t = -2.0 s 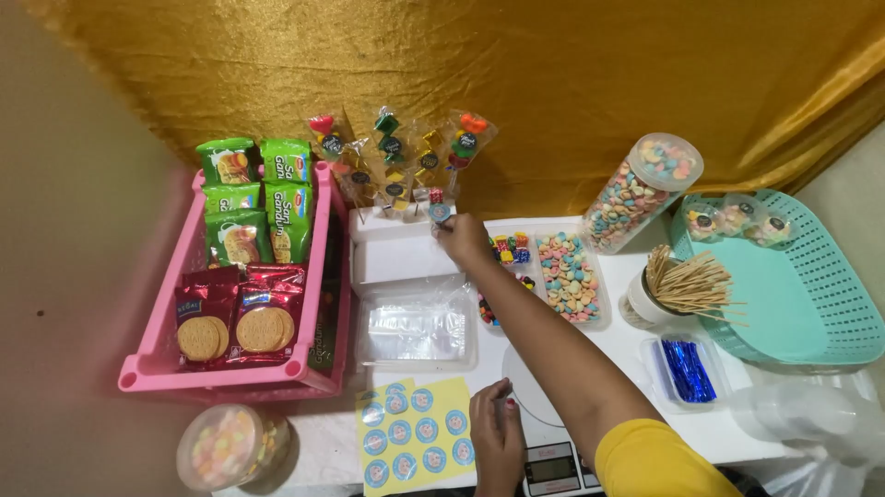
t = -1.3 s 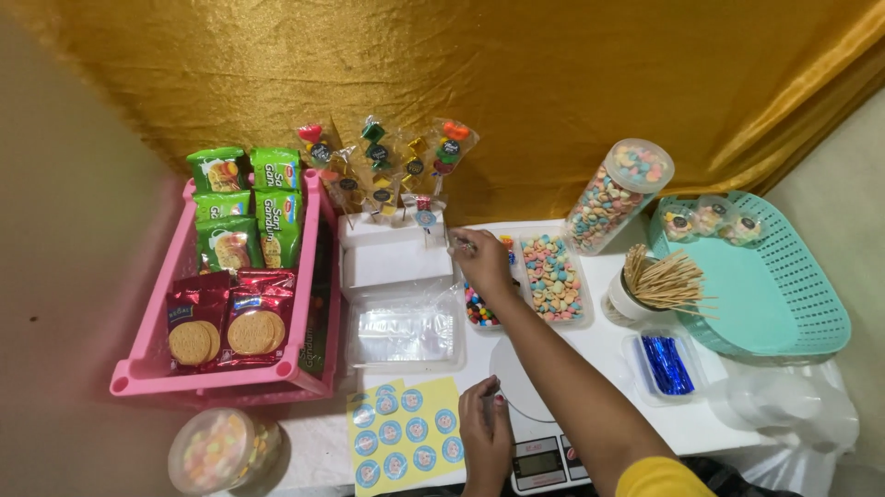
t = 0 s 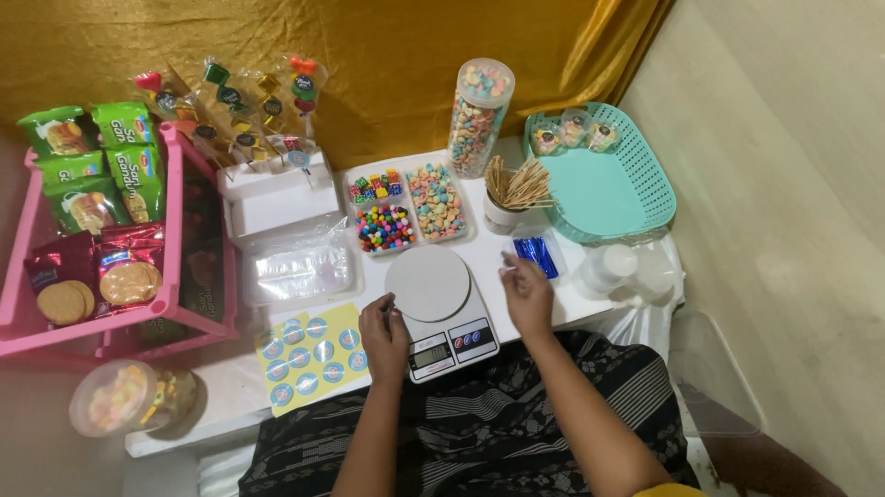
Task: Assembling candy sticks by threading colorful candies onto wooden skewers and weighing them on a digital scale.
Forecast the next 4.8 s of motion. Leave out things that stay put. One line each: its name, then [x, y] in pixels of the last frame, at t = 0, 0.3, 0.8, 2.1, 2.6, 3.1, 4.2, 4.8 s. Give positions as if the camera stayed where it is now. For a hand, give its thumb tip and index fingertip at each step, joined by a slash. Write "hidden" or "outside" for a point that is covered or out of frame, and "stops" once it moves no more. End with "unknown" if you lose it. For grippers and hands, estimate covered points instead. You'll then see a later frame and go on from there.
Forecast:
wooden skewer: hidden [541, 204] [568, 201] [426, 300] [437, 262] [444, 259] [435, 298] [430, 344]
green cube candy: hidden hidden hidden hidden hidden hidden [389, 280] [378, 327]
left hand: [397, 313]/[395, 297] [396, 315]/[394, 298] [398, 316]/[396, 299] [385, 284]/[387, 286] [363, 217]/[362, 201] [367, 203]/[366, 201] [380, 282]/[387, 266] [381, 337]/[371, 327]
right hand: [501, 272]/[503, 256] [547, 211]/[559, 193] [581, 200]/[580, 190] [456, 315]/[453, 303] [465, 284]/[460, 277] [464, 278]/[461, 272] [467, 313]/[462, 307] [469, 363]/[462, 354]

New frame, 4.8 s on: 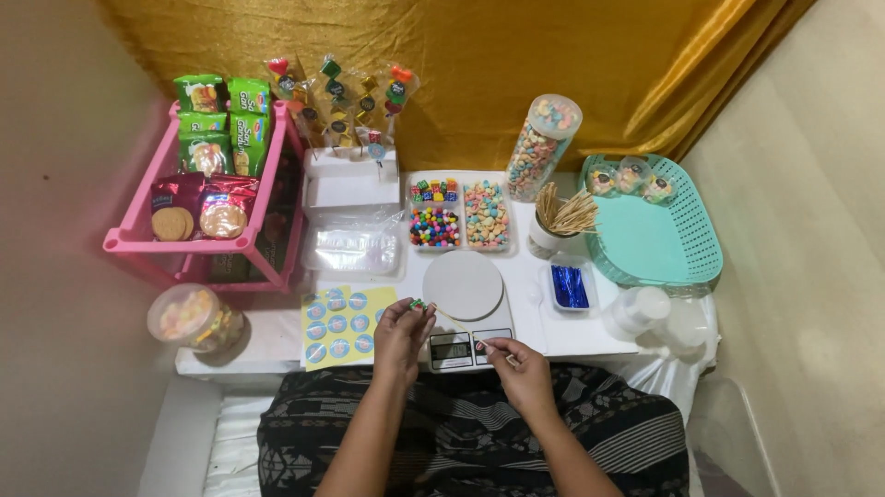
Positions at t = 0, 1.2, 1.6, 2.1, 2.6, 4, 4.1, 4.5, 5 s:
green cube candy: [416, 304] [412, 296] [408, 297] [415, 300] [420, 297] [429, 296] [429, 297] [434, 296] [448, 310]
left hand: [417, 312]/[410, 303] [406, 299]/[407, 285] [402, 298]/[404, 280] [411, 300]/[403, 276] [417, 299]/[397, 280] [424, 296]/[433, 304] [425, 296]/[433, 307] [431, 300]/[436, 300] [445, 309]/[453, 312]
right hand: [490, 353]/[485, 345] [472, 348]/[464, 338] [478, 354]/[472, 343] [483, 354]/[476, 343] [481, 356]/[474, 345] [472, 356]/[465, 345] stops

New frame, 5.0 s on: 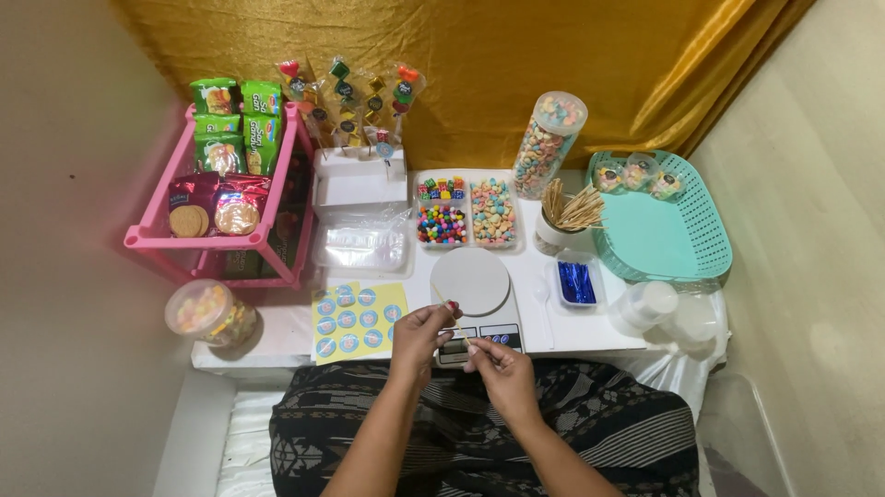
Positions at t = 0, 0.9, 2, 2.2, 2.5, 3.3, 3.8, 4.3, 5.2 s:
wooden skewer: [458, 329] [455, 325] [467, 316] [476, 310] [489, 290] [489, 285] [490, 285] [488, 290] [460, 333]
green cube candy: [451, 309] [452, 310] [467, 317] [476, 310] [489, 287] [489, 284] [490, 285] [488, 290] [463, 337]
left hand: [448, 309]/[456, 312] [446, 309]/[454, 307] [466, 324]/[467, 319] [465, 314]/[460, 306] [438, 296]/[440, 292] [438, 194]/[439, 192] [452, 195]/[444, 195] [440, 229]/[440, 220] [432, 301]/[439, 292]
right hand: [473, 354]/[468, 341] [468, 350]/[463, 337] [473, 336]/[465, 330] [481, 322]/[474, 320] [492, 300]/[485, 297] [493, 291]/[488, 290] [495, 293]/[489, 292] [493, 300]/[486, 298] [471, 348]/[464, 345]

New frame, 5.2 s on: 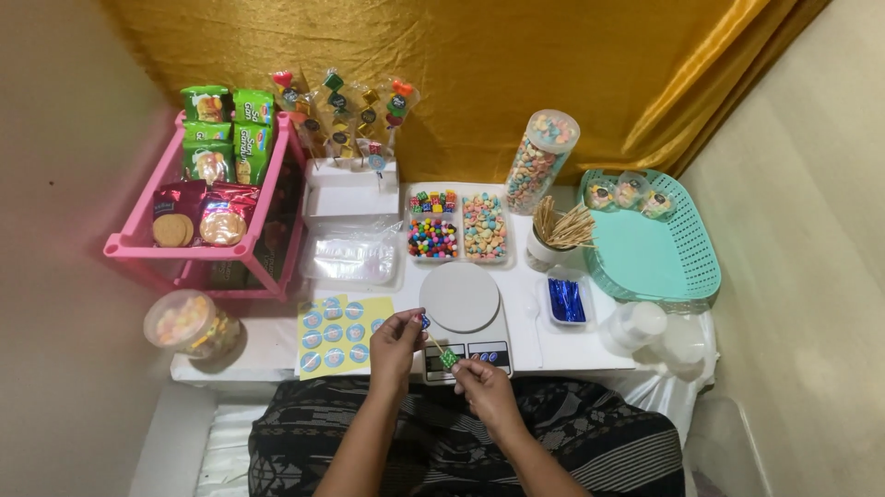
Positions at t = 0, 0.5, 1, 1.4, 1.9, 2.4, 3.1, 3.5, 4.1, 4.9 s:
blue cube candy: [425, 322] [419, 324] [423, 322] [427, 324] [430, 326] [434, 329] [435, 326] [438, 328] stops
left hand: [417, 321]/[424, 312] [413, 322]/[416, 318] [421, 324]/[396, 301] [424, 325]/[425, 319] [429, 326]/[430, 329] [436, 328]/[435, 336] [434, 327]/[436, 333] [438, 329]/[440, 335] [450, 341]/[450, 336] [453, 344]/[452, 340]
right hand: [456, 371]/[449, 367] [451, 372]/[445, 367] [451, 369]/[447, 363] [452, 369]/[448, 363] [453, 371]/[450, 363] [453, 370]/[451, 361] [453, 370]/[451, 359] [452, 369]/[447, 359] [460, 359]/[455, 350] [460, 356]/[453, 349]

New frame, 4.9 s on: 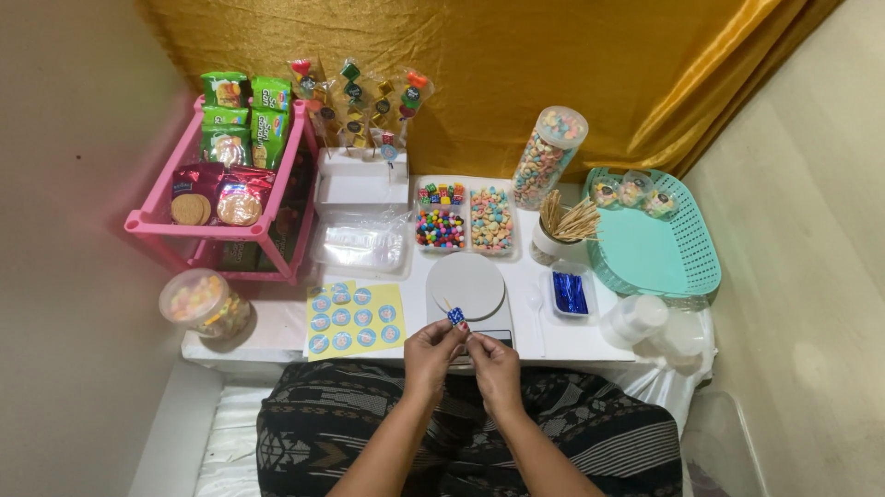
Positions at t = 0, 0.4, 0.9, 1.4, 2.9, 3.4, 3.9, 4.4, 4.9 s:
wooden skewer: [459, 324] [455, 330] [458, 330] [459, 326] [489, 292] [489, 289] [488, 291] [478, 292] [450, 295]
green cube candy: [459, 332] [455, 331] [460, 332] [462, 329] [489, 296] [490, 293] [489, 295] [479, 296] [454, 300]
blue cube candy: [455, 316] [449, 319] [454, 320] [456, 317] [487, 283] [488, 282] [487, 284] [476, 283] [447, 287]
yellow cube candy: hidden hidden hidden hidden hidden hidden hidden [443, 249] [421, 268]
left hand: [464, 329]/[463, 326] [449, 317]/[452, 318] [453, 322]/[457, 319] [454, 316]/[458, 314] [440, 195]/[442, 185] [436, 184]/[437, 184] [441, 183]/[443, 172] [440, 255]/[446, 243] [412, 268]/[420, 254]
right hand: [470, 342]/[463, 336] [464, 348]/[457, 338] [464, 345]/[459, 334] [464, 342]/[459, 332] [493, 303]/[483, 303] [493, 300]/[483, 302] [492, 304]/[482, 305] [483, 304]/[473, 304] [458, 307]/[457, 302]

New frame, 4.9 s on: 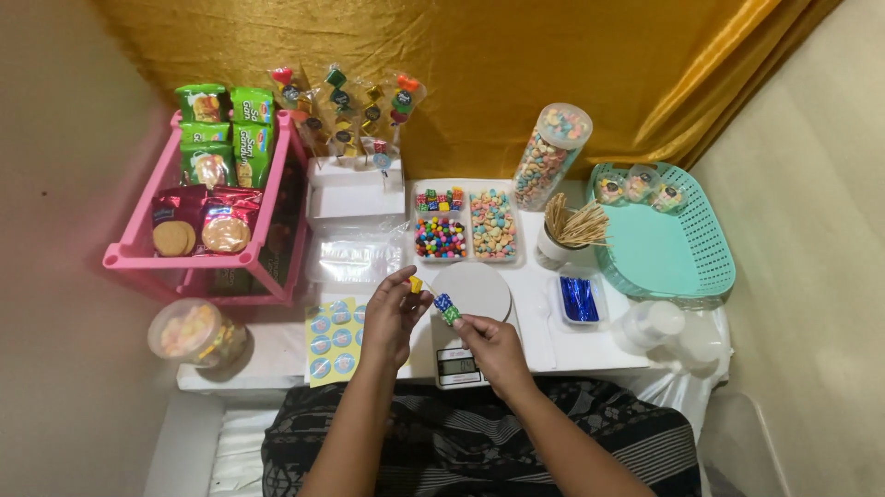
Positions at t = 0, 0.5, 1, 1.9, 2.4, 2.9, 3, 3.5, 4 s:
wooden skewer: [447, 311] [442, 336] [445, 346] [446, 348] [447, 350] [448, 351] [448, 351] [449, 353] [456, 349]
green cube candy: [451, 315] [445, 340] [448, 349] [451, 352] [450, 355] [451, 355] [451, 355] [452, 357] [460, 353]
blue cube candy: [442, 302] [435, 327] [440, 337] [442, 339] [441, 342] [442, 342] [442, 342] [443, 344] [451, 341]
yellow cube candy: [415, 283] [408, 301] [416, 310] [417, 311] [417, 312] [421, 314] [421, 314] [422, 314] [420, 327]
left hand: [406, 284]/[414, 269] [401, 301]/[409, 288] [409, 313]/[416, 296] [412, 313]/[408, 297] [413, 313]/[406, 301] [415, 313]/[408, 305] [416, 314]/[408, 305] [416, 315]/[417, 306] [413, 326]/[421, 307]
right hand: [455, 323]/[454, 317] [450, 352]/[448, 342] [454, 360]/[453, 351] [457, 363]/[454, 354] [459, 365]/[457, 356] [458, 366]/[457, 355] [457, 367]/[456, 356] [458, 367]/[458, 357] [466, 365]/[467, 354]

